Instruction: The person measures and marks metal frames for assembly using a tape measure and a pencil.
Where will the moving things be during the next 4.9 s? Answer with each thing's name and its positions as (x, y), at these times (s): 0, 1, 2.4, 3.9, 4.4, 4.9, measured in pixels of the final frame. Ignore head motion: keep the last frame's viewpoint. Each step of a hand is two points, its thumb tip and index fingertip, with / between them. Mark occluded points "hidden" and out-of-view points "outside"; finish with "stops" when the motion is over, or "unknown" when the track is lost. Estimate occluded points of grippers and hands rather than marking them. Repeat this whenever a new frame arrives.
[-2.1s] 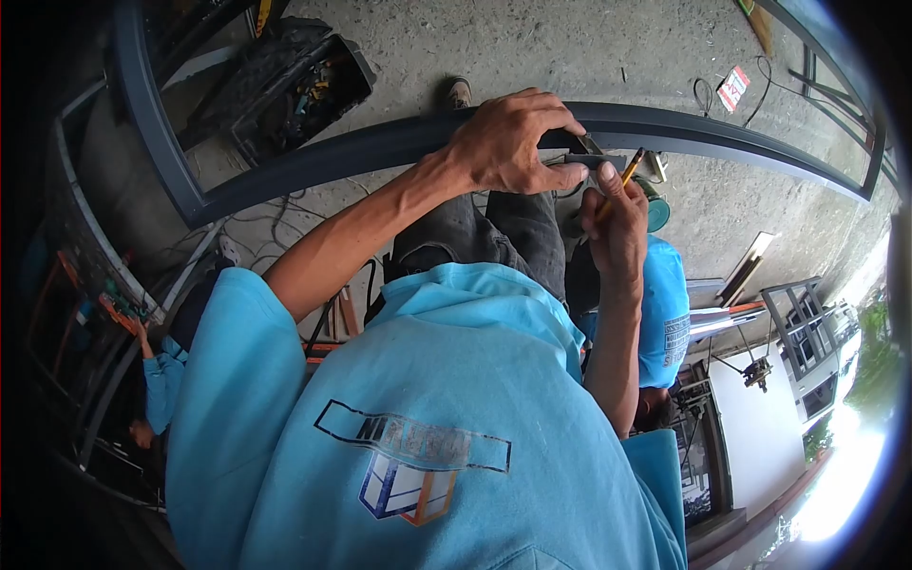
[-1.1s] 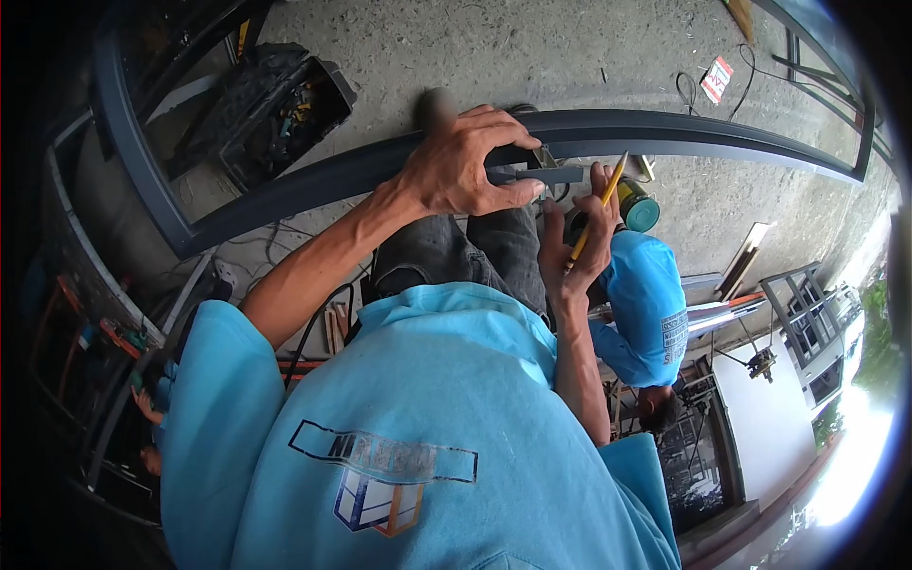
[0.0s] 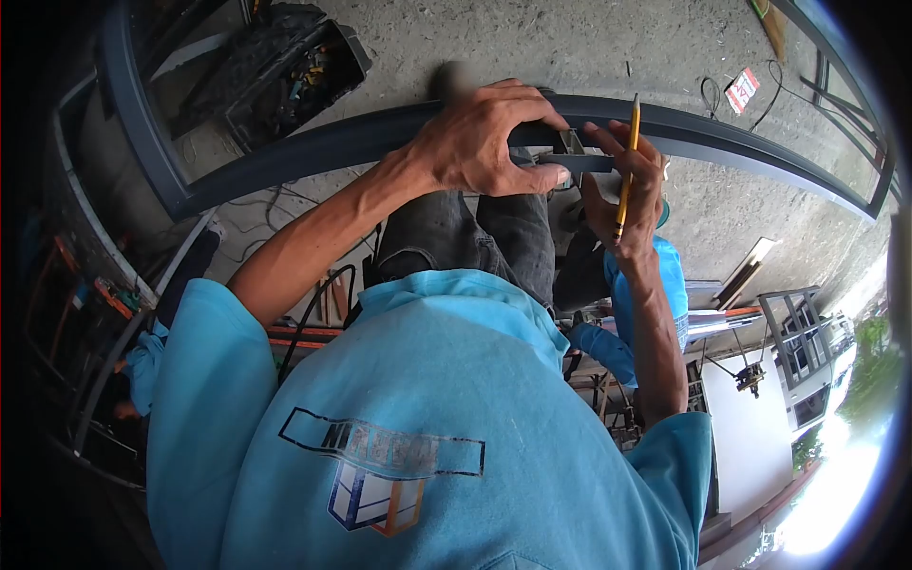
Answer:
yellow pencil: (628, 167) (619, 159) (615, 156) (621, 201) (631, 250) hidden
small dark metal angle piece: (573, 160) (570, 161) (571, 161) (570, 161) (568, 159) outside
left hand: (547, 177)/(554, 127) (567, 183)/(546, 126) (567, 181)/(549, 128) (565, 180)/(548, 132) (564, 182)/(547, 133) outside
right hand: (582, 172)/(619, 156) (582, 175)/(604, 146) (576, 181)/(598, 142) (610, 194)/(607, 171) (608, 236)/(600, 220) (615, 264)/(612, 261)

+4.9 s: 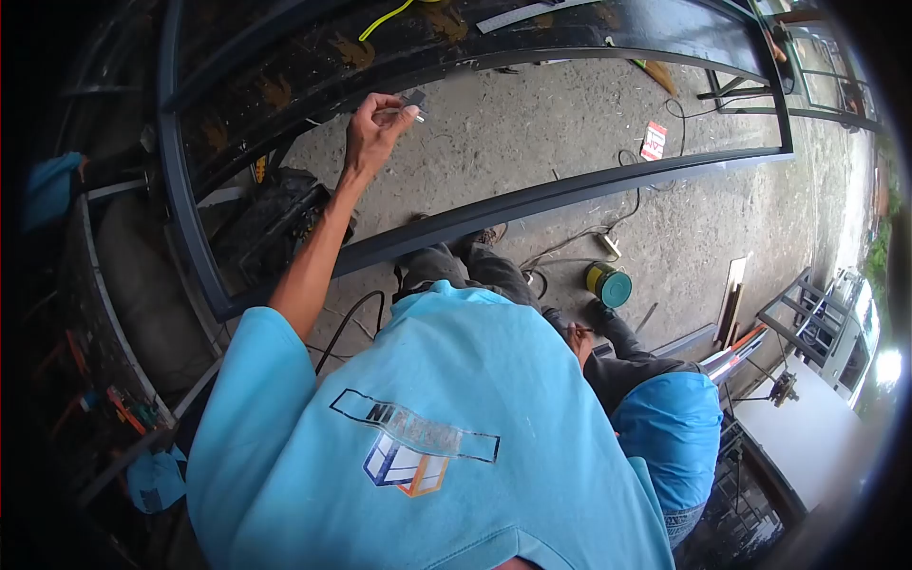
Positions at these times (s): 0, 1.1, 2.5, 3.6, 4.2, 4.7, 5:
yellow pencil: hidden (583, 249) (471, 3) stops
yellow tape measure: hidden outside (569, 222) (607, 220) stops
left hand: (415, 110)/(402, 105) outside (238, 312)/(236, 309) (213, 320)/(211, 317) stops
right hand: (570, 321)/(570, 323) (571, 266)/(578, 254) (587, 217)/(585, 222) (574, 202)/(572, 203) stops

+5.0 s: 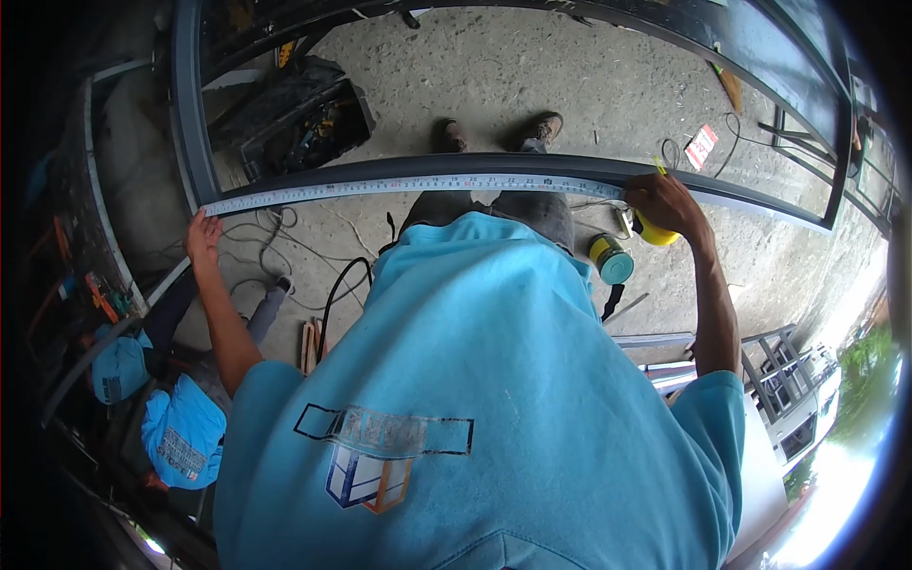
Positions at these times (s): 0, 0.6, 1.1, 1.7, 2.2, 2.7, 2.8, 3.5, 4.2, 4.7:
yellow tape measure: (656, 227) (551, 234) (745, 284) (810, 250) (809, 239) (811, 236) (809, 236) (794, 250) (787, 247) (781, 244)
left hand: (201, 209)/(203, 208) (503, 131)/(496, 107) (448, 203)/(437, 191) (531, 199)/(515, 191) (528, 194)/(516, 189) (516, 198)/(508, 191) (496, 198)/(488, 189) (485, 187)/(477, 181) stops
right hand: (627, 195)/(623, 192) (547, 189)/(530, 187) (722, 255)/(715, 246) (791, 213)/(790, 221) (789, 213)/(790, 224) (787, 217)/(788, 222) (789, 216)/(788, 218) (785, 229)/(783, 230) stops

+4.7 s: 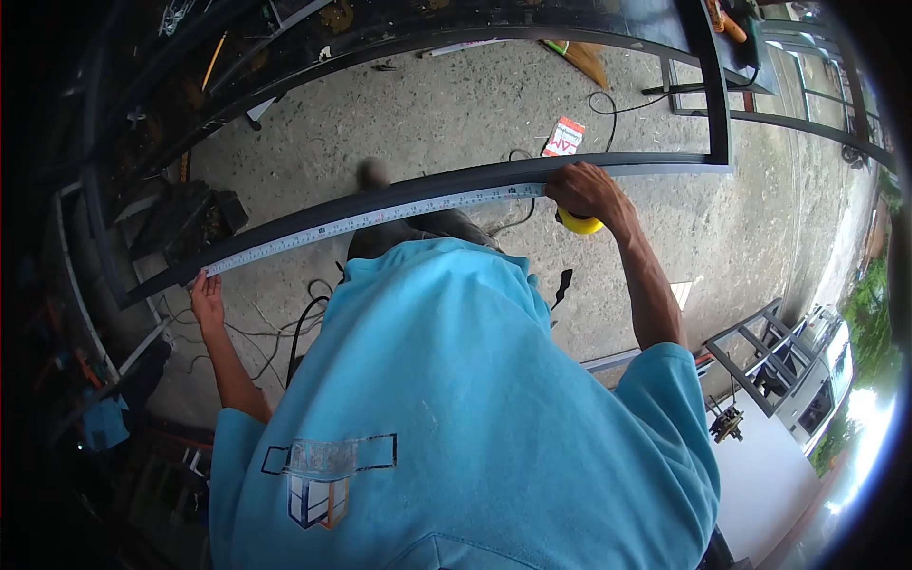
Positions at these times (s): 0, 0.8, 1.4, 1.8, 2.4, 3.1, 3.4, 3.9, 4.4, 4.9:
yellow tape measure: (579, 217) (582, 208) (584, 202) (587, 200) (586, 210) (539, 217) (521, 220) (523, 218) (561, 220) (563, 222)

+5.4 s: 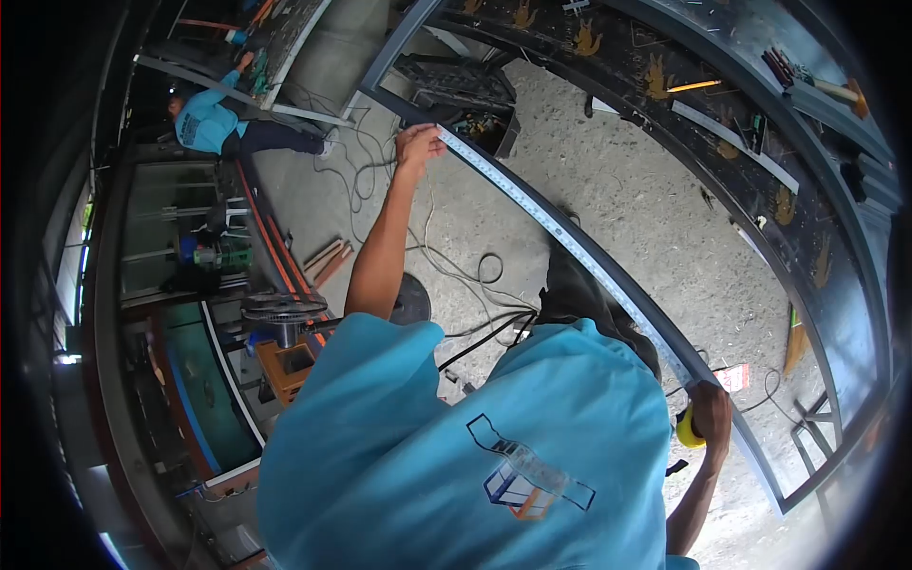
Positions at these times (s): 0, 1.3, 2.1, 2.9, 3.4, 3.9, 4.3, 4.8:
yellow tape measure: (690, 426) (600, 325) (599, 324) (601, 348) (687, 417) (750, 502) (756, 501) (741, 478)
left hand: (437, 131)/(435, 127) (358, 86)/(358, 88) (359, 87)/(360, 87) (357, 86)/(358, 87) (400, 80)/(400, 78) (565, 272)/(555, 259) (579, 262)/(569, 248) (525, 217)/(519, 209)
right hand: (695, 387)/(699, 396) (599, 286)/(602, 297) (601, 285)/(603, 300) (602, 299)/(602, 313) (694, 375)/(692, 380) (742, 472)/(741, 476) (747, 473)/(746, 479) (736, 445)/(738, 451)

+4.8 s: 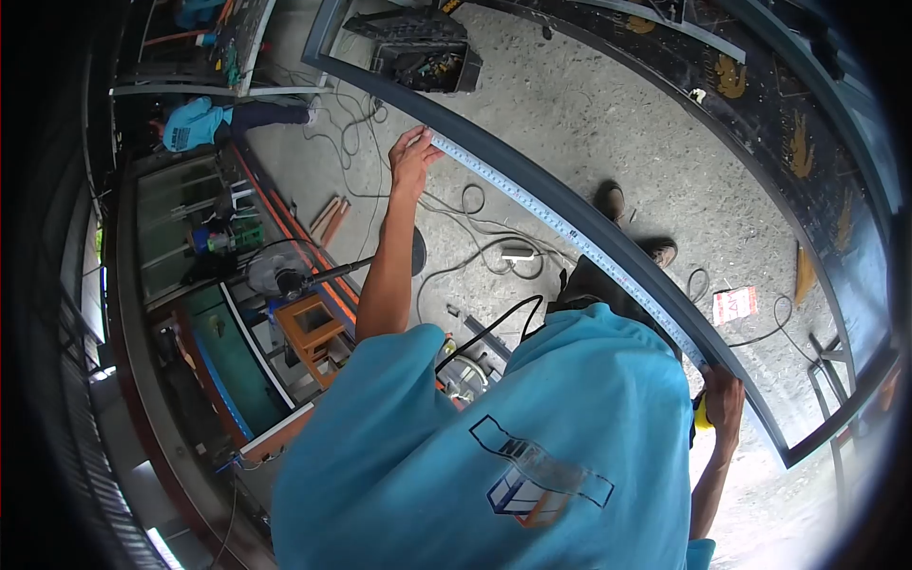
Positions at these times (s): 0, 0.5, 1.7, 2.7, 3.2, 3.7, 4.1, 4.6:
yellow tape measure: (704, 412) (691, 392) (696, 405) (685, 396) stops
right hand: (708, 370)/(714, 378) (702, 358)/(706, 367) (702, 359)/(702, 362) (702, 358)/(701, 359) (701, 357)/(701, 359) (696, 362)/(700, 364) (697, 365)/(699, 369) (698, 356)/(700, 359)

